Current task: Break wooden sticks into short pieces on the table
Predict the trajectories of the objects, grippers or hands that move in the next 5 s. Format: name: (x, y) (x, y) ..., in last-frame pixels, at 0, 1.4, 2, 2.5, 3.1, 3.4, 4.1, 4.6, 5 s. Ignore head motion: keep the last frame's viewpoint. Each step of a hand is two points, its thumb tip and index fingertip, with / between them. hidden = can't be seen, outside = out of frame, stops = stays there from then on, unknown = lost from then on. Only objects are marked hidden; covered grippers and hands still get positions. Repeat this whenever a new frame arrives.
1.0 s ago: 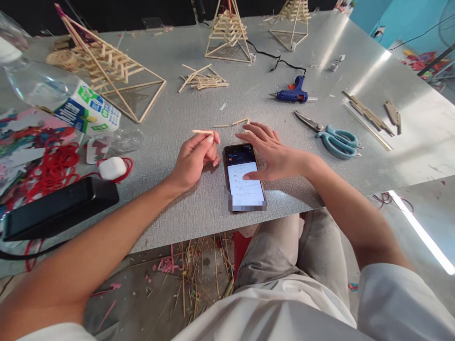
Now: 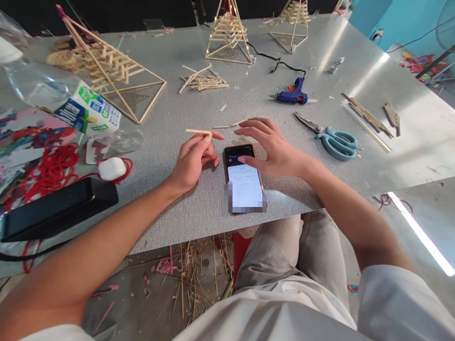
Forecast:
short bent wooden stick: (198, 132) (205, 132) (209, 136) (202, 128) (223, 146) (214, 146) (222, 135) (228, 145) (234, 155)
left hand: (214, 135)/(220, 142) (219, 136)/(226, 141) (220, 135)/(219, 145) (216, 133)/(212, 153) (226, 144)/(228, 142) (214, 135)/(221, 135) (223, 138)/(218, 140) (227, 146)/(224, 148) (235, 159)/(230, 154)
right hand: (241, 159)/(231, 136) (244, 160)/(234, 142) (242, 155)/(233, 139) (241, 162)/(233, 142) (242, 188)/(228, 155) (242, 172)/(232, 143) (241, 161)/(234, 139) (240, 173)/(232, 140) (241, 155)/(237, 161)

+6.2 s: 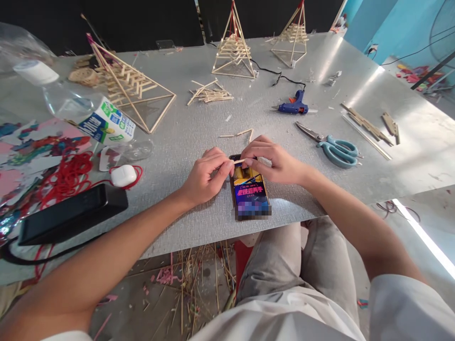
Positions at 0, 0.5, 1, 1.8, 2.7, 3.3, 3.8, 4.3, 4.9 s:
short bent wooden stick: (239, 161) (241, 166) (243, 167) (242, 170) (237, 159) (232, 163) (231, 163) stops
left hand: (231, 164)/(229, 178) (237, 170)/(240, 174) (238, 170)/(239, 173) (237, 175)/(241, 175) (232, 160)/(232, 167) (235, 164)/(232, 173) (235, 158)/(231, 172) (239, 159)/(231, 174) (230, 157)/(227, 172)
right hand: (246, 162)/(245, 171) (244, 165)/(245, 172) (248, 165)/(245, 175) (246, 170)/(246, 177) (242, 162)/(241, 169) (237, 165)/(241, 173) (236, 164)/(238, 172) (237, 161)/(236, 169) (235, 157)/(231, 164)

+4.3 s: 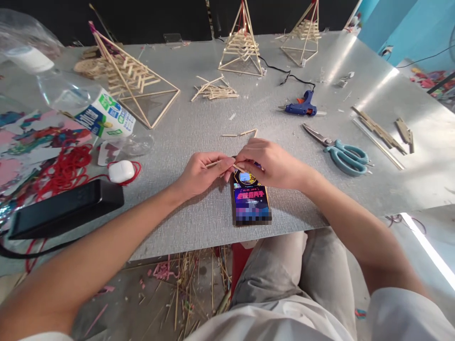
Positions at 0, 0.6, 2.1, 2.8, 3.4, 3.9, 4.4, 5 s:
short bent wooden stick: (231, 165) (229, 162) (234, 165) (236, 160) (229, 153) (231, 162) (233, 166) (236, 166)
left hand: (240, 161)/(231, 176) (231, 158)/(227, 173) (230, 160)/(230, 176) (231, 169)/(234, 176) (226, 161)/(231, 172) (230, 166)/(227, 175) (231, 166)/(224, 179) (229, 170)/(230, 179)
right hand: (238, 163)/(237, 170) (236, 159)/(232, 165) (238, 162)/(237, 166) (249, 152)/(247, 164) (247, 140)/(245, 139) (244, 158)/(237, 161) (243, 163)/(238, 167) (241, 165)/(243, 181)

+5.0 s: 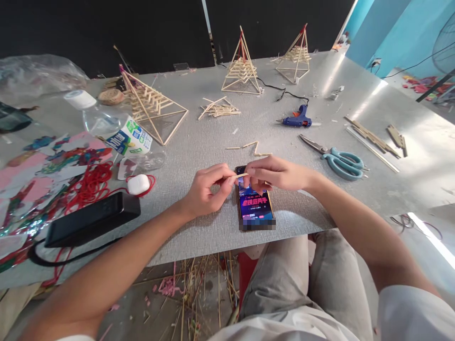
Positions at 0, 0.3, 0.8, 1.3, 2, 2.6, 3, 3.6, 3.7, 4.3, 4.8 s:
right hand: (245, 174)/(248, 189) (249, 180)/(251, 191) (249, 183)/(251, 193) (245, 186)/(250, 194) (244, 186)/(253, 195) (247, 184)/(250, 196) (243, 185)/(260, 194) (247, 185)/(252, 195) (246, 187)/(256, 196) (240, 187)/(265, 188) (240, 187)/(261, 192)

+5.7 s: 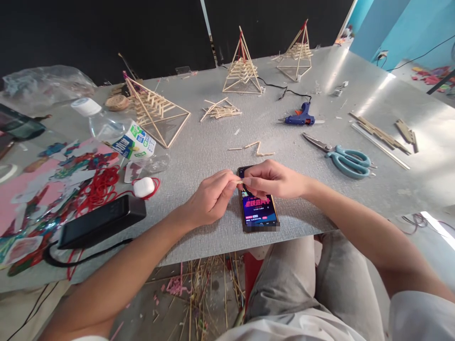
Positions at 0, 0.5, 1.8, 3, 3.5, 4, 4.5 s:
short bent wooden stick: (240, 182) (240, 183) (244, 186) (236, 169) (230, 156) stops
left hand: (235, 184)/(241, 191) (236, 189)/(240, 195) (239, 194)/(247, 192) (228, 176)/(238, 163) (237, 168)/(236, 161) (235, 163)/(233, 167) (237, 168)/(231, 172)
right hand: (240, 186)/(257, 195) (239, 191)/(259, 197) (243, 192)/(261, 199) (245, 175)/(250, 187) (244, 164)/(242, 167) (240, 166)/(244, 170) (240, 169)/(245, 172)

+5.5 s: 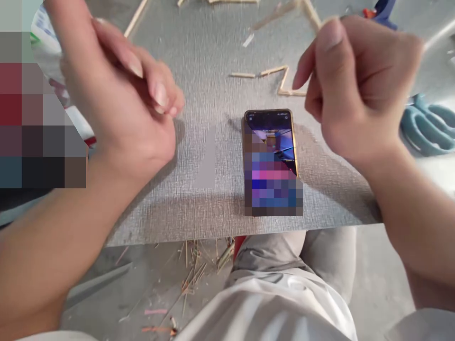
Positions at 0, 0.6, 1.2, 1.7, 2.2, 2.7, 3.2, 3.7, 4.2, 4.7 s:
short bent wooden stick: (302, 8) (271, 53) (276, 57) (266, 84) (257, 108) (259, 113) (252, 118) (255, 116) (260, 115) (257, 118)
left hand: outside/(127, 72) (246, 114)/(235, 55) (250, 188)/(251, 71) (238, 108)/(245, 78) (249, 116)/(265, 100) (250, 116)/(260, 117) (253, 124)/(252, 123) (248, 121)/(251, 124) (254, 120)/(255, 125) (249, 121)/(250, 129)
right hand: (322, 22)/(291, 99) (291, 58)/(288, 115) (298, 57)/(295, 116) (282, 94)/(278, 129) (273, 115)/(265, 134) (264, 122)/(263, 130) (263, 119)/(261, 134) (268, 115)/(260, 134) (267, 119)/(263, 138) (264, 116)/(264, 139)

